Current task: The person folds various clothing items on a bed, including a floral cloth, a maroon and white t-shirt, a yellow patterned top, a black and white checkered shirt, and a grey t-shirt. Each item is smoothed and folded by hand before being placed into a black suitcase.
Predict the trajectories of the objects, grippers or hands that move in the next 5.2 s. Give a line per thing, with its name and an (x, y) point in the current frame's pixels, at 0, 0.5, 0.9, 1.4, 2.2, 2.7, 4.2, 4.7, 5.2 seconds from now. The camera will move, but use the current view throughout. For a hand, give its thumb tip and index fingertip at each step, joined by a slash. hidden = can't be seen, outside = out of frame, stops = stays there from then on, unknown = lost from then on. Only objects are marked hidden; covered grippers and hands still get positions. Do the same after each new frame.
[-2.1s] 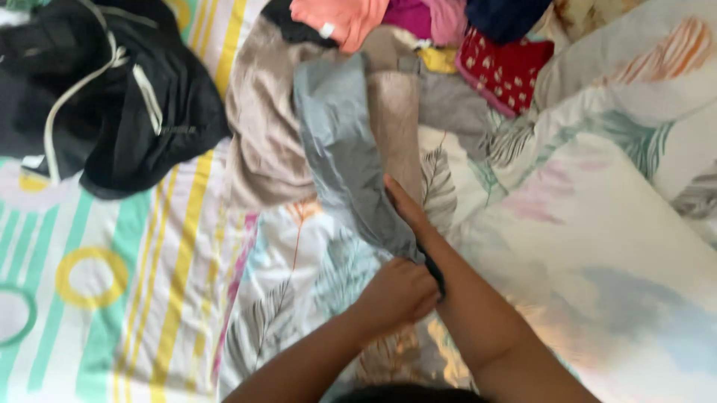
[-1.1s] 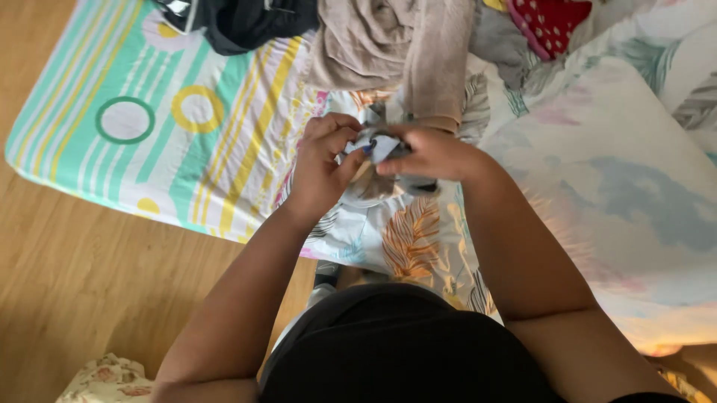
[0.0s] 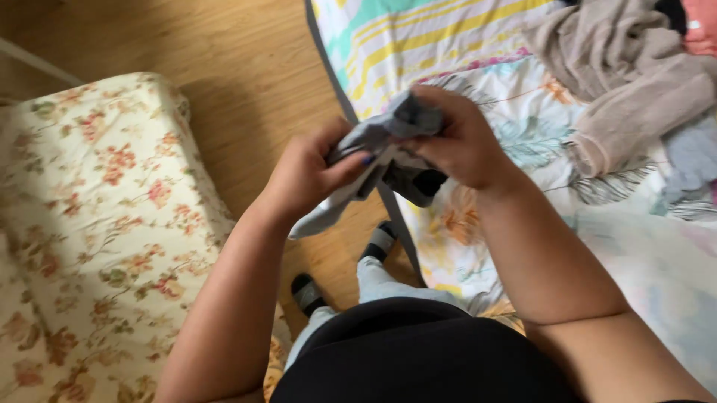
grey zip-neck shirt with white and navy panels: (379, 154) (233, 183) (221, 185) (260, 184) (385, 16) (400, 39) (387, 99) (375, 92) outside
left hand: (363, 153)/(354, 139) (208, 195)/(203, 186) (195, 186)/(188, 168) (258, 180)/(255, 160) (336, 121)/(352, 99) (373, 101)/(390, 83) (276, 45)/(301, 34) (322, 88)/(331, 88) outside
right hand: (411, 144)/(411, 97) (254, 154)/(246, 125) (219, 204)/(196, 152) (259, 176)/(252, 140) (440, 117)/(410, 105) (447, 95)/(426, 73) outside (444, 26)/outside unknown

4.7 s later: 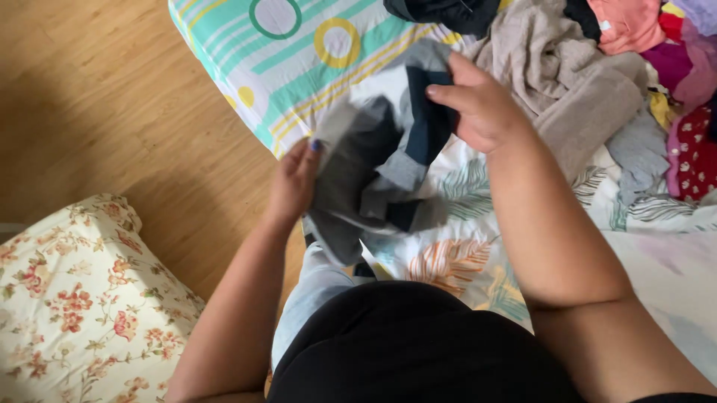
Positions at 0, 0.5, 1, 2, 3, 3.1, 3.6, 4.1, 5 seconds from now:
grey zip-neck shirt with white and navy panels: (375, 146) (361, 8) (329, 71) (340, 84) (345, 80) (348, 82) (381, 67) (365, 25) outside
left hand: (320, 150)/(326, 145) (288, 70)/(282, 55) (338, 170)/(331, 143) (300, 172)/(296, 174) (326, 154)/(305, 128) (333, 157)/(314, 131) (388, 138)/(376, 113) (416, 78)/(400, 46) (408, 51)/(396, 22)

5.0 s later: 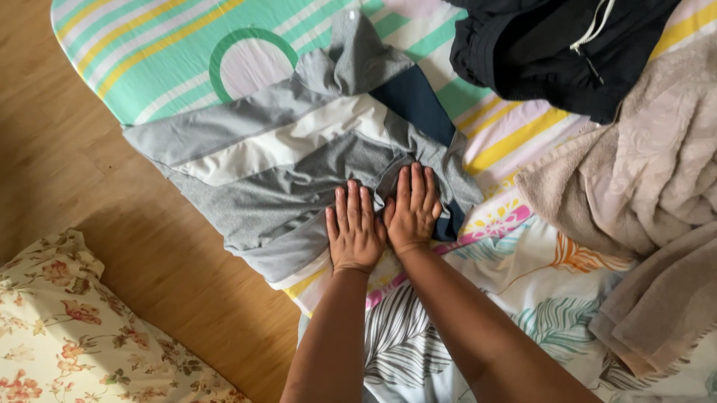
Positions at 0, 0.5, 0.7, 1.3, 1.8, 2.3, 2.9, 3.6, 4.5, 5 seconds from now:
grey zip-neck shirt with white and navy panels: (319, 157) (357, 193) (350, 200) (347, 189) (345, 242) (357, 261) (386, 278) (356, 262) (386, 240) (430, 278)
left hand: (377, 219)/(362, 188) (380, 229)/(363, 204) (401, 235)/(399, 208) (309, 140)/(299, 135) (353, 269)/(347, 262) (298, 292)/(297, 284) (305, 298)/(312, 294) (215, 302)/(229, 280) (319, 250)/(301, 243) (439, 359)/(436, 316)
right hand: (392, 197)/(406, 169) (452, 201)/(462, 183) (439, 175)/(451, 153) (415, 118)/(427, 121) (427, 244)/(429, 238) (362, 288)/(355, 276) (305, 325)/(292, 303) (298, 304)/(286, 273) (492, 245)/(477, 216) (449, 257)/(422, 246)

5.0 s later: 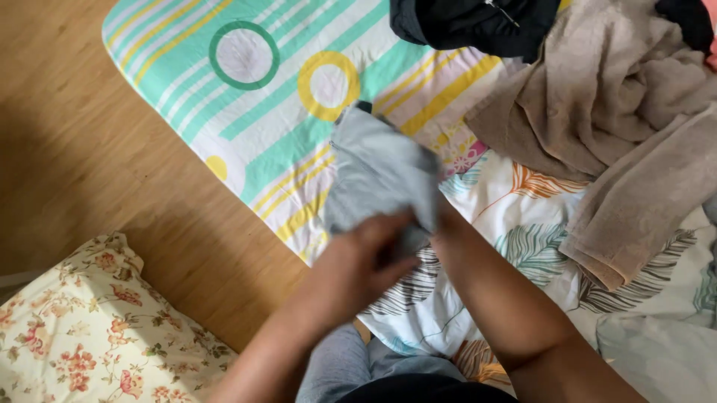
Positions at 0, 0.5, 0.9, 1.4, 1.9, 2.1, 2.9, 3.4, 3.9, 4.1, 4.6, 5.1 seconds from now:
grey zip-neck shirt with white and navy panels: (381, 179) (358, 206) (309, 147) (332, 211) (330, 216) (334, 225) (590, 371) outside outside hidden hidden hidden
left hand: (391, 235)/(385, 200) (305, 213)/(313, 204) (287, 196)/(288, 188) (298, 219)/(284, 217) (304, 221)/(302, 222) (302, 223)/(305, 225) (559, 306)/(552, 302) outside outside outside unknown
right hand: (399, 165)/(376, 166) (402, 193)/(392, 175) (385, 160)/(372, 146) (366, 196)/(378, 185) (366, 201)/(375, 202) (374, 205)/(383, 213) (646, 390)/(618, 374) outside outside unknown

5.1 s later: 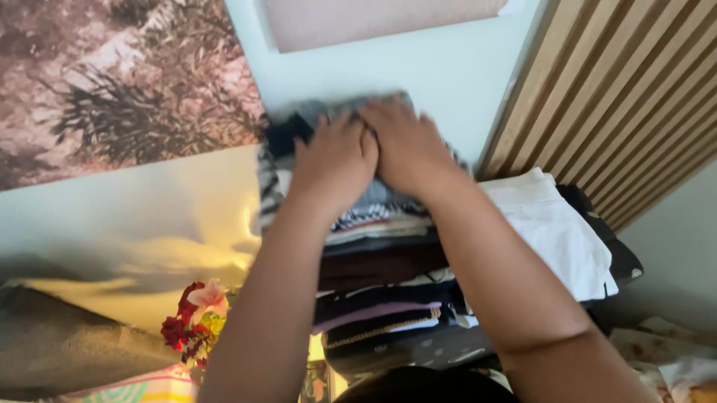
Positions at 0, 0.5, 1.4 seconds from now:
grey zip-neck shirt with white and navy panels: (350, 140) (381, 132) outside
left hand: (368, 135)/(359, 119) (394, 139)/(384, 118) outside
right hand: (370, 143)/(363, 106) (396, 144)/(392, 113) outside

